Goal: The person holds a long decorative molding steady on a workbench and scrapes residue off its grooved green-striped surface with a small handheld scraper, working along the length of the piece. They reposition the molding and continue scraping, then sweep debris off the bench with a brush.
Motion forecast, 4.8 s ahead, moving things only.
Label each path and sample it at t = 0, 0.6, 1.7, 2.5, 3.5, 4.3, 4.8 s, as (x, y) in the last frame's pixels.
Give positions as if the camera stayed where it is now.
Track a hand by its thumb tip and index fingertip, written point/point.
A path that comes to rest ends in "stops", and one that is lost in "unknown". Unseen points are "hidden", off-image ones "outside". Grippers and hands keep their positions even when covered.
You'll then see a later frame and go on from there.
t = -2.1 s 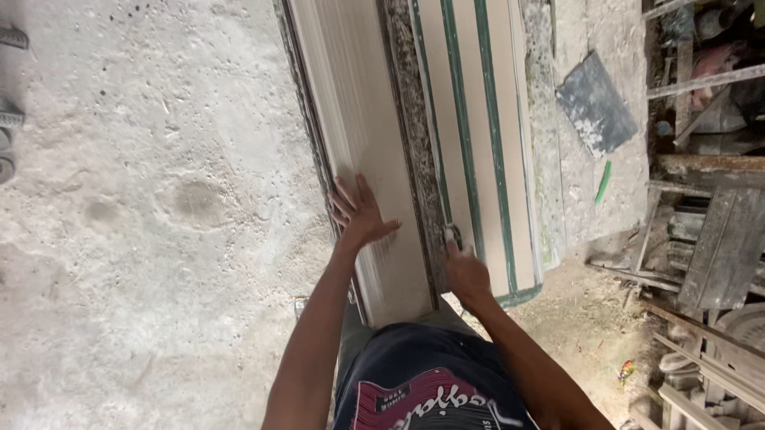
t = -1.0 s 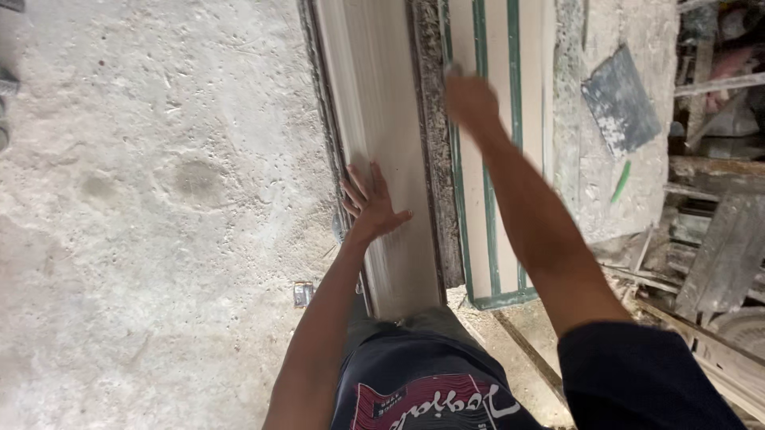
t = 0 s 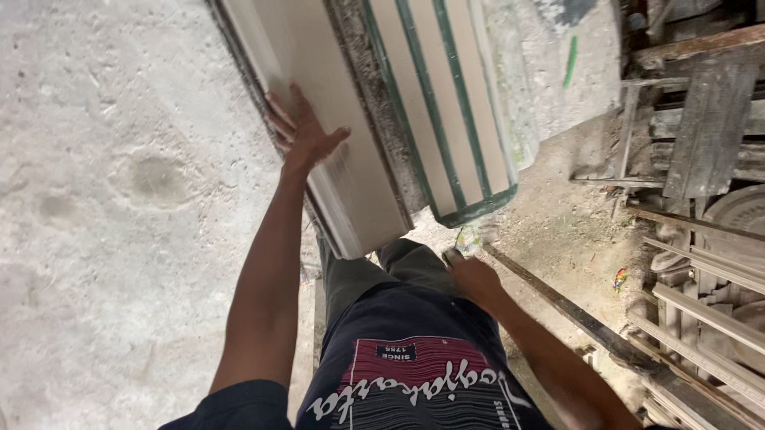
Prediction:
small scraper with red handle: (453, 257) (454, 192) (420, 85) outside (451, 193) (486, 146) (487, 171)
left hand: (353, 129)/(287, 78) (412, 161)/(400, 103) (355, 141)/(299, 67) (350, 155)/(297, 88) (350, 144)/(294, 77) (434, 155)/(400, 83) (428, 158)/(396, 89)
right hand: (445, 263)/(446, 252) (448, 205)/(451, 192) (413, 98)/(417, 95) outside (447, 203)/(446, 186) (484, 155)/(483, 143) (481, 183)/(482, 164)

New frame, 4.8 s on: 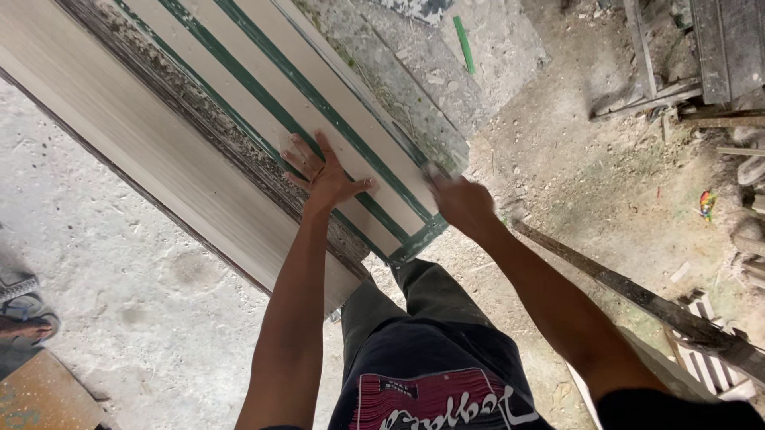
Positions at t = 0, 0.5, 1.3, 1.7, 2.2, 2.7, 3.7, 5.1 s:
small scraper with red handle: (435, 174) (436, 177) (345, 71) (391, 129) (387, 124) (363, 90) (352, 61) (409, 148)
left hand: (374, 182)/(314, 131) (376, 184)/(315, 135) (378, 183)/(320, 138) (382, 182)/(322, 136) (380, 183)/(322, 135) (380, 185)/(322, 142) (377, 187)/(319, 141) (360, 193)/(300, 145)
right hand: (430, 190)/(429, 168) (434, 194)/(434, 174) (346, 78)/(352, 77) (386, 139)/(392, 128) (379, 131)/(384, 120) (355, 99)/(363, 92) (348, 77)/(352, 81) (426, 156)/(427, 151)

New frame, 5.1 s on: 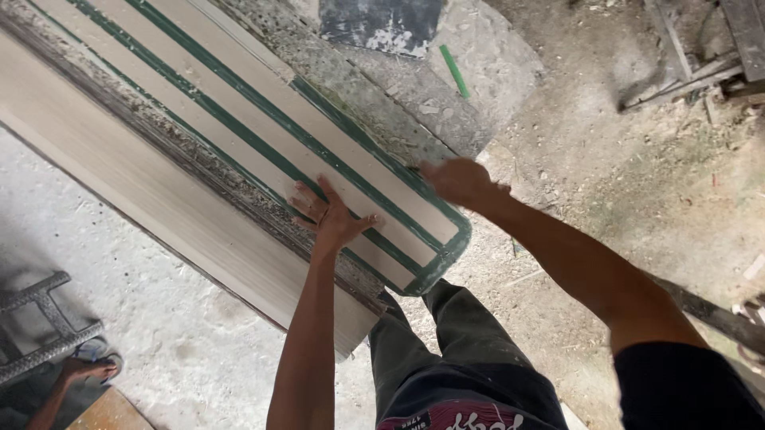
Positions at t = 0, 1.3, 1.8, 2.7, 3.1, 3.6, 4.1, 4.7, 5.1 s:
small scraper with red handle: (421, 171) (396, 117) (445, 166) (472, 218) (473, 250) (484, 225) (478, 231) (420, 178) (334, 96)
left hand: (378, 220)/(315, 180) (380, 217)/(316, 177) (386, 217)/(323, 175) (390, 216)/(334, 172) (353, 247)/(342, 197) (313, 192)/(297, 166) (331, 197)/(277, 140) (341, 200)/(279, 145) (340, 199)/(282, 143)
right hand: (439, 177)/(440, 171) (403, 132)/(388, 113) (459, 179)/(429, 166) (475, 239)/(478, 218) (480, 268)/(468, 251) (480, 241)/(492, 229) (470, 240)/(466, 216) (413, 192)/(411, 164) (334, 111)/(331, 99)

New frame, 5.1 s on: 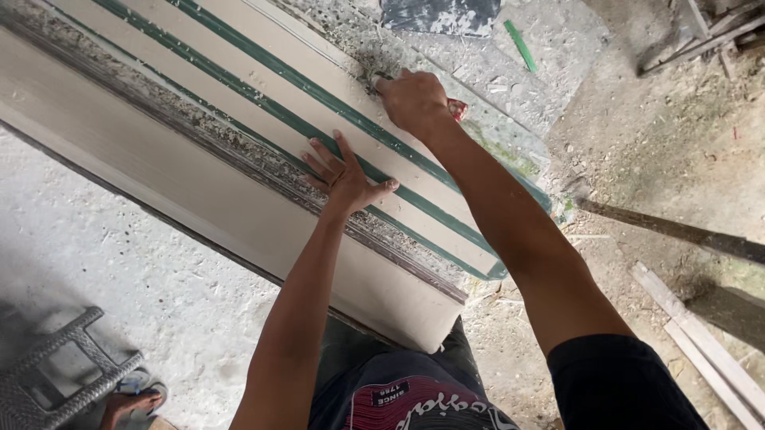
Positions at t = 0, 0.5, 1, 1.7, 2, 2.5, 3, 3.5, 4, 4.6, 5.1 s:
small scraper with red handle: (385, 81) (446, 174) (396, 117) (438, 127) (340, 49) (381, 82) (395, 96) (404, 92) (285, 3) (294, 30) outside
left hand: (396, 187)/(332, 137) (402, 204)/(362, 153) (206, 135)/(153, 114) (203, 140)/(151, 119) (204, 143)/(152, 122) (206, 41)/outside (222, 60)/outside (220, 62)/(144, 2) (216, 77)/outside (213, 50)/outside (216, 49)/outside
right hand: (387, 96)/(381, 85) (447, 196)/(437, 175) (385, 132)/(391, 105) (424, 132)/(432, 113) (342, 59)/(361, 54) (373, 95)/(385, 82) (383, 108)/(393, 86) (385, 94)/(396, 87) (284, 7)/(296, 2) (303, 48)/(311, 34) outside/(256, 0)

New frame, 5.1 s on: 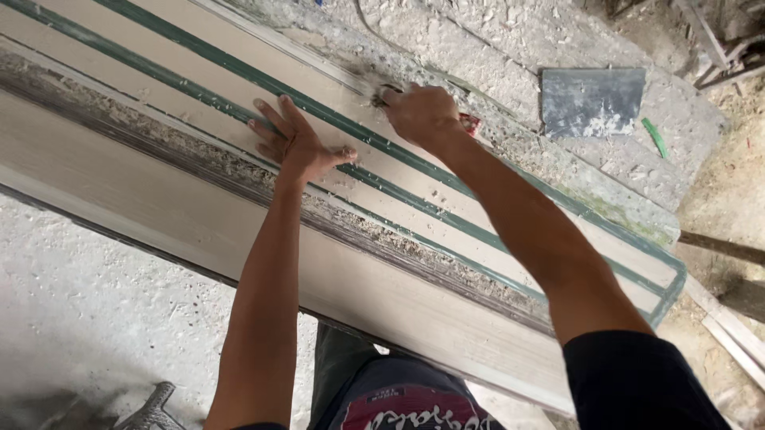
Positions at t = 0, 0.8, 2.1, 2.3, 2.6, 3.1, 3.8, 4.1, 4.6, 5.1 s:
small scraper with red handle: (390, 96) (417, 119) (389, 101) (315, 53) (386, 98) (493, 171) (582, 198) (483, 145) (511, 153) (337, 43)
left hand: (356, 153)/(276, 102) (369, 159)/(289, 108) (369, 153)/(286, 100) (365, 157)/(288, 106) (365, 159)/(289, 107) (360, 158)/(279, 105) (340, 159)/(266, 112) (343, 165)/(264, 112) (352, 164)/(274, 111) (351, 163)/(298, 107)
right hand: (390, 111)/(393, 106) (425, 127)/(398, 109) (389, 118)/(387, 100) (331, 80)/(320, 62) (381, 113)/(375, 88) (489, 184)/(485, 166) (589, 216)/(569, 189) (493, 159)/(474, 147) (526, 164)/(499, 150) (353, 58)/(341, 48)

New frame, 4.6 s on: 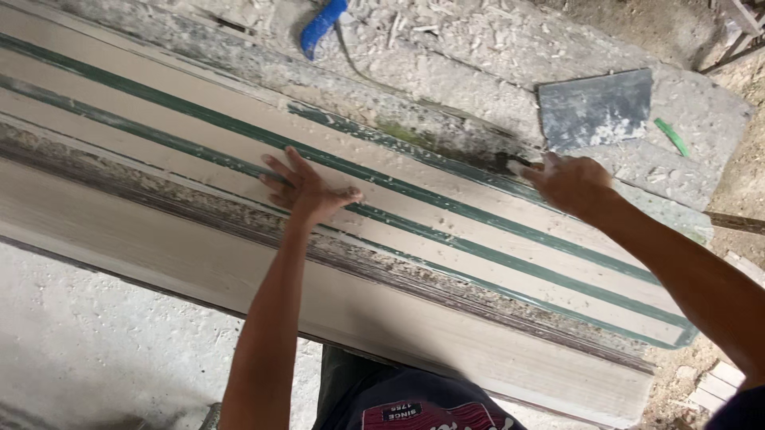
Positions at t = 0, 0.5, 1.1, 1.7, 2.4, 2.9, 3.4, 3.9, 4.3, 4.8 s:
small scraper with red handle: (519, 165) (334, 83) (280, 68) (269, 54) (428, 290) (460, 290) (652, 323) (541, 293) (441, 238) (457, 239)
left hand: (362, 192)/(283, 152) (361, 191)/(305, 146) (318, 176)/(246, 128) (315, 170)/(239, 122) (237, 213)/(231, 202) (278, 267)/(274, 280) (357, 288)/(304, 273) (340, 264)/(295, 266) (349, 262)/(307, 262) (369, 261)/(326, 258)
right hand: (536, 175)/(506, 162) (350, 95)/(338, 86) (301, 81)/(273, 69) (293, 64)/(275, 57) (423, 305)/(434, 279) (457, 302)/(460, 288) (676, 316)/(653, 314) (543, 310)/(536, 283) (448, 256)/(433, 231) (456, 258)/(450, 232)

